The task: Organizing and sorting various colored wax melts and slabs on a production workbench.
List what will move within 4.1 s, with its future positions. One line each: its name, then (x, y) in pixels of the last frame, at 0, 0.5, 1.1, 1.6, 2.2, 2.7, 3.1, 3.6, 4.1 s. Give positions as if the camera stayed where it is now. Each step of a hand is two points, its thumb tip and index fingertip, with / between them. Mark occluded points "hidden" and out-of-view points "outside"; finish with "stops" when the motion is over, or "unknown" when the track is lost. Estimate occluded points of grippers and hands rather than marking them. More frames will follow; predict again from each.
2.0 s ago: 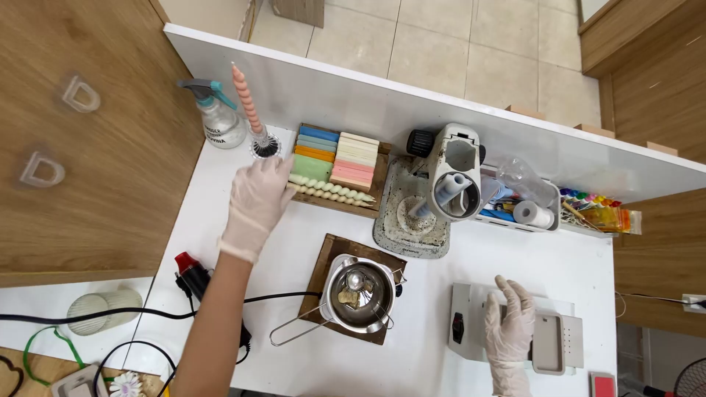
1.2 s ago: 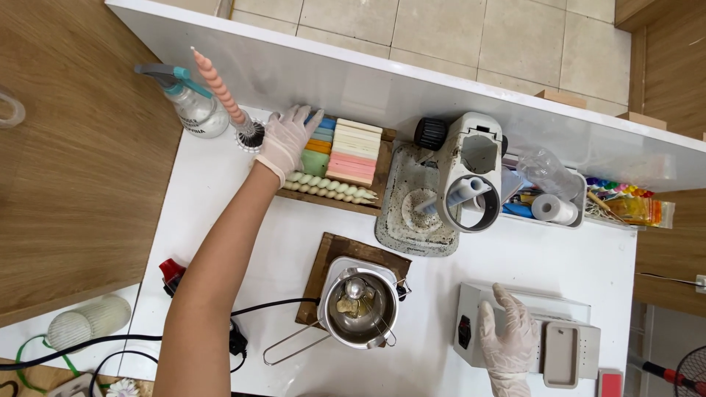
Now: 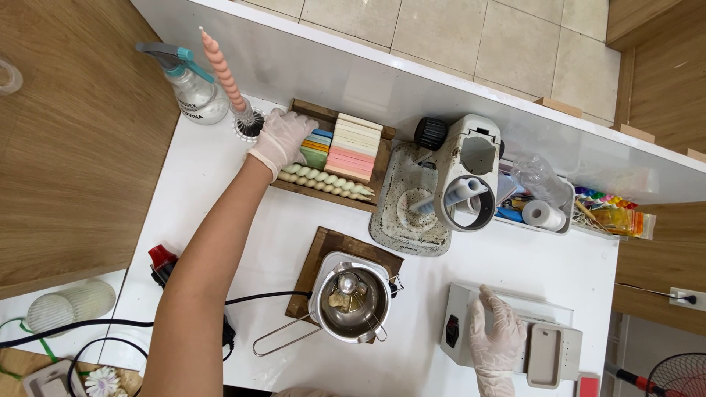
stack of blue, orange and green wax slabs: (314, 147) (315, 144) (322, 194) outside outside outside outside outside outside
left hand: (304, 162)/(312, 126) (305, 156)/(308, 126) (327, 164)/(313, 120) (382, 349)/(377, 298) outside outside outside outside/(371, 374) outside/(322, 300)
right hand: (475, 306)/(484, 291) (476, 306)/(484, 293) (480, 304)/(490, 289) (462, 359)/(460, 324) outside/(427, 387) outside/(445, 368) (439, 370)/(422, 341) (363, 370)/(357, 330) (335, 340)/(330, 307)

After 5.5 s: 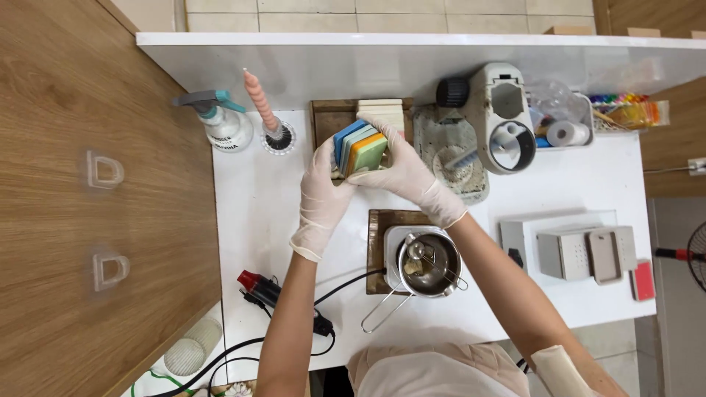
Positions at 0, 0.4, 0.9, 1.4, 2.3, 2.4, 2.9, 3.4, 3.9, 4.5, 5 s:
stack of blue, orange and green wax slabs: (360, 148) (344, 125) (332, 122) (329, 121) (324, 126) (323, 126) (323, 127) (328, 121) stops
left hand: (363, 171)/(337, 135) (345, 143)/(327, 108) (334, 138)/(318, 103) (329, 142)/(307, 93) (327, 145)/(303, 101) (328, 142)/(302, 99) (326, 139)/(302, 103) (333, 143)/(301, 112) (387, 171)/(369, 138) (402, 169)/(392, 128) (399, 170)/(389, 132)
right hand: (353, 183)/(359, 116) (345, 140)/(338, 104) (336, 135)/(329, 104) (334, 136)/(341, 101) (328, 133)/(339, 104) (327, 134)/(338, 104) (335, 135)/(339, 111) (354, 138)/(358, 109) (438, 167)/(437, 148) (426, 151)/(408, 114) (419, 149)/(406, 113)

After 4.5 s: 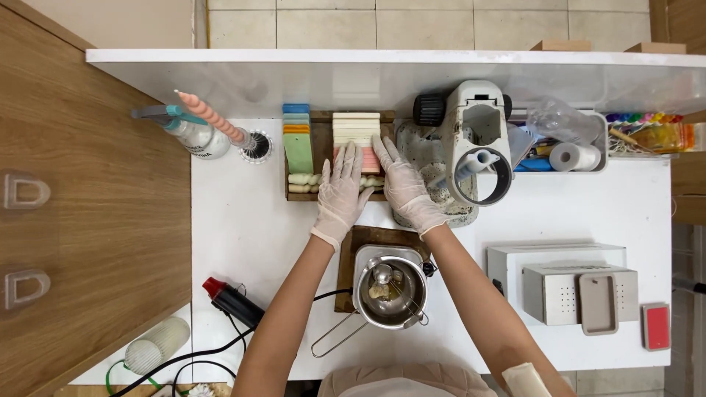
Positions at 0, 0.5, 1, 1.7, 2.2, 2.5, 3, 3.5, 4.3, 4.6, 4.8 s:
left hand: (372, 190)/(359, 148) (370, 191)/(358, 152) (370, 191)/(358, 148) (351, 154)/(333, 127) (344, 140)/(326, 123) (339, 127)/(329, 122) (336, 118)/(339, 122) (339, 109)/(345, 130) (350, 102)/(344, 116) stops
right hand: (395, 174)/(376, 134) (389, 171)/(374, 133) (394, 174)/(372, 135) (390, 166)/(364, 133) (393, 162)/(365, 132) (394, 141)/(390, 121) (392, 143)/(386, 122) (394, 142)/(391, 114) (394, 149)/(392, 109) (398, 154)/(399, 111) (401, 162)/(411, 129)

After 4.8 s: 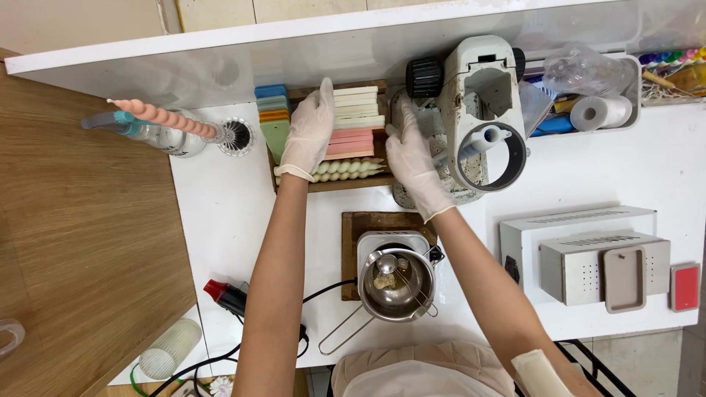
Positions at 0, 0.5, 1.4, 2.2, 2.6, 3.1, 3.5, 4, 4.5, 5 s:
stack of cream wax slabs: (354, 108) (355, 107) (356, 110) (386, 109) (381, 147) (382, 195) (407, 233) (423, 250) (439, 249) (444, 247)
stack of pink wax slabs: (349, 143) (349, 143) (349, 143) (351, 140) (348, 130) (346, 121) (352, 120) (374, 117) (357, 120) (332, 108)
left hand: (328, 80)/(331, 98) (331, 86)/(328, 98) (349, 99)/(326, 89) (353, 159)/(344, 119) (348, 149)/(339, 125) (353, 139)/(331, 115) (353, 140)/(339, 111) (372, 137)/(363, 108) (354, 145)/(347, 106) (342, 113)/(325, 90)
right hand: (396, 142)/(406, 101) (386, 145)/(397, 102) (373, 130)/(363, 84) (379, 139)/(407, 101) (377, 178)/(401, 140) (387, 224)/(389, 193) (416, 262)/(413, 228) (435, 284)/(431, 245) (451, 281)/(443, 247) (459, 281)/(446, 252)

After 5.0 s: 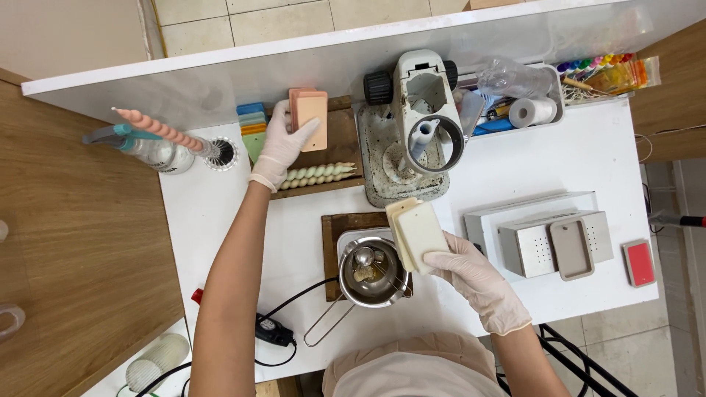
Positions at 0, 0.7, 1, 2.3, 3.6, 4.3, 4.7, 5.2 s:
stack of cream wax slabs: (418, 234) (444, 232) (448, 245) (564, 300) (533, 390) (430, 324) (425, 357) (437, 368)
stack of pink wax slabs: (309, 119) (336, 126) (362, 145) (452, 258) (459, 245) stops
left hand: (317, 122)/(302, 105) (339, 145)/(326, 111) (363, 164)/(355, 136) (455, 251)/(451, 249) outside/(603, 354) (432, 335)/(450, 312) (433, 369)/(449, 327) (452, 383)/(444, 322)
right hand: (429, 256)/(419, 236) (451, 246)/(440, 240) (461, 262)/(447, 252) (574, 327)/(551, 304) outside/(495, 328) (474, 341)/(432, 343) outside/(476, 312) outside/(454, 315)

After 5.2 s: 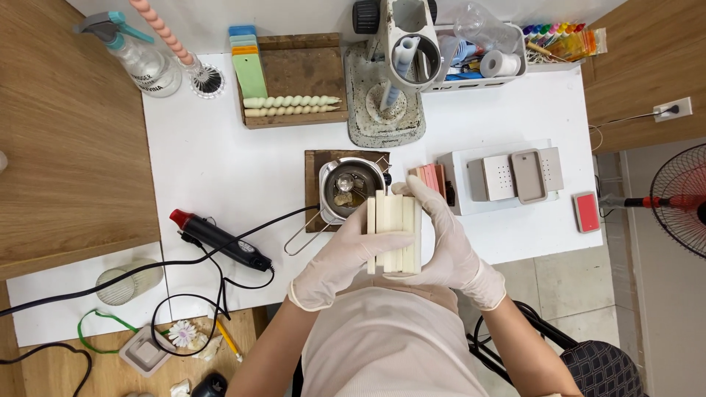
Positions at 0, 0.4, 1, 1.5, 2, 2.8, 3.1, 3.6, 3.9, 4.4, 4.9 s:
stack of cream wax slabs: (394, 233) (399, 246) (416, 242) (408, 257) (346, 248) (273, 61) (272, 63) (271, 73) (270, 67) stops
left hand: (406, 237)/(403, 202) (397, 211)/(413, 206) (427, 227)/(412, 192) (414, 252)/(427, 226) (348, 241)/(376, 224) (237, 134)/(252, 133) (249, 134)/(250, 130) (254, 98)/(233, 80) (261, 91)/(225, 60) (266, 86)/(230, 57) (276, 102)/(247, 75)
right hand: (390, 278)/(410, 178) (393, 299)/(428, 191) (405, 290)/(453, 183) (444, 315)/(433, 171) (362, 267)/(330, 221) (278, 81)/(271, 32) (279, 84)/(268, 49) (278, 93)/(257, 47) (270, 88)/(264, 33) (264, 86)/(282, 32) (268, 76)/(286, 56)

